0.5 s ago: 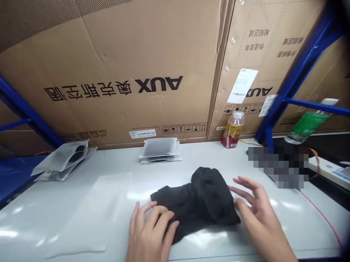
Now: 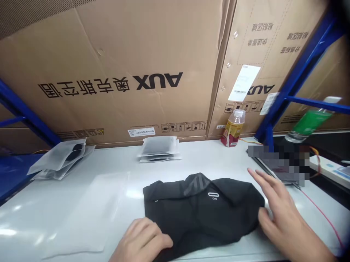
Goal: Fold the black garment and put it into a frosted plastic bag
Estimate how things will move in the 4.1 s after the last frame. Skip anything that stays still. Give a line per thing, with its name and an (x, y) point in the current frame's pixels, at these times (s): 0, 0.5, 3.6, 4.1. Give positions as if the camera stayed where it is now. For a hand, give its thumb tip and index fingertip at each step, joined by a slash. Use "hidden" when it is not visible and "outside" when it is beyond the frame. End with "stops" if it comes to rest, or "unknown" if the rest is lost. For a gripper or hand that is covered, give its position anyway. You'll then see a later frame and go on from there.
black balaclava with white logos: (202, 213) (206, 215) (222, 202) (222, 202)
plain black balaclava: (159, 146) (159, 146) (168, 226) (171, 225)
frosted plastic bag: (159, 146) (159, 146) (167, 221) (171, 225)

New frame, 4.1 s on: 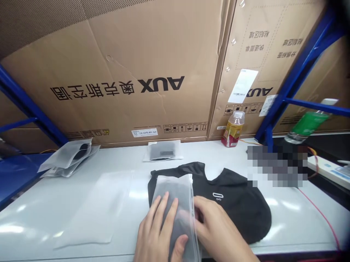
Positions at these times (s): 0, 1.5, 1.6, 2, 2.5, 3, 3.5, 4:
plain black balaclava: (175, 217) (215, 200) (213, 198) (213, 189) (198, 212) (203, 206) (210, 197) (208, 209)
frosted plastic bag: (175, 215) (104, 208) stops
right hand: (187, 214)/(195, 223) (214, 218)/(208, 190) (217, 213)/(203, 191) (223, 177)/(218, 160) (216, 207)/(207, 192) (250, 191)/(235, 180) (246, 169)/(246, 166) (240, 213)/(229, 187)

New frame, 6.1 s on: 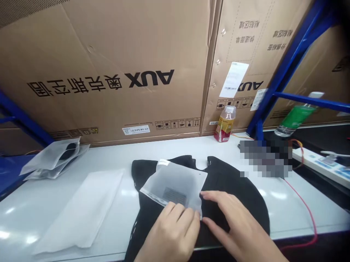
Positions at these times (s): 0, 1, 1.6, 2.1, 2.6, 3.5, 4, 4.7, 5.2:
thin black garment: (175, 191) (195, 200) (200, 202) (208, 195) (202, 192) (203, 188) (182, 197) (195, 203) (193, 206)
frosted zip bag with white label: (175, 187) (193, 198) (196, 202) (137, 204) (87, 207) (79, 214) stops
right hand: (209, 216)/(203, 199) (236, 203)/(226, 199) (205, 215)/(201, 197) (221, 190)/(215, 186) (201, 199)/(193, 189) (234, 180)/(236, 181) (229, 208)/(225, 214) (234, 156)/(229, 149) (206, 190)/(203, 170)

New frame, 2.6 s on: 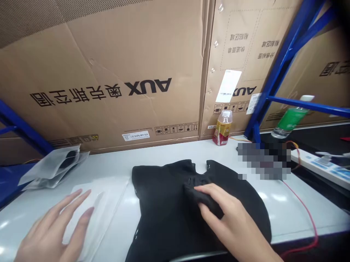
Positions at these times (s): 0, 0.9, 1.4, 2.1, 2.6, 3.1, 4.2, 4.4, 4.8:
thin black garment: (202, 196) (203, 193) (183, 203) (196, 208) (194, 212) (192, 216) (192, 212) (192, 212) (197, 213)
frosted zip bag with white label: (90, 215) (81, 222) stops
left hand: (93, 210)/(96, 196) (154, 226)/(178, 210) (127, 241)/(147, 238) (147, 197)/(161, 189) (182, 193)/(180, 172) (171, 216)/(176, 193) (171, 217)/(176, 193) (172, 218)/(175, 191) (166, 210)/(170, 190)
right hand: (202, 204)/(194, 194) (234, 184)/(236, 185) (230, 213)/(227, 219) (233, 160)/(228, 153) (207, 194)/(203, 174) (206, 195)/(204, 176) (208, 195)/(205, 177) (211, 195)/(204, 179) (220, 170)/(221, 170)

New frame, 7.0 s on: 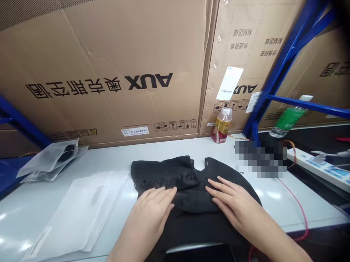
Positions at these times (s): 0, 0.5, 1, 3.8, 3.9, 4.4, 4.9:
thin black garment: (191, 195) (198, 195) (186, 195) (186, 180) (186, 180) (184, 195) (182, 192)
frosted zip bag with white label: (79, 215) (79, 215) (79, 215) (152, 213) (158, 205) (144, 212) (145, 217)
left hand: (169, 206)/(180, 192) (180, 209)/(187, 190) (179, 209)/(187, 191) (145, 214)/(150, 199) (152, 218)/(162, 206) (150, 199)/(144, 221) (159, 196)/(154, 217)
right hand: (217, 202)/(205, 191) (230, 191)/(237, 191) (198, 204)/(187, 190) (177, 212)/(171, 217) (179, 216)/(167, 214) (190, 186)/(200, 184) (186, 182)/(188, 178)

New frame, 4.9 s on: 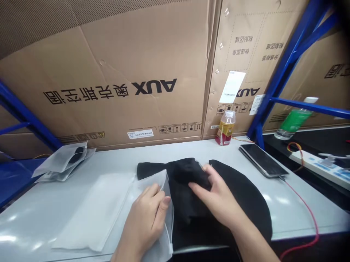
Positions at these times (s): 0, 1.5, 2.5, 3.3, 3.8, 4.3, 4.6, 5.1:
thin black garment: (189, 191) (163, 216) (170, 210) (176, 203) (169, 208) (176, 219) (179, 217) (179, 211)
frosted zip bag with white label: (153, 215) (152, 216) (170, 209) (176, 201) (168, 208) (177, 219) (179, 215) (180, 211)
left hand: (167, 195)/(162, 215) (162, 219)/(163, 189) (171, 257)/(177, 212) (152, 237)/(167, 231) unknown
right hand: (192, 182)/(193, 178) (188, 208)/(167, 202) (208, 203)/(195, 202) (164, 240)/(162, 246) (192, 211)/(190, 221) (220, 204)/(222, 215) (222, 215)/(225, 222) (186, 213)/(177, 190)

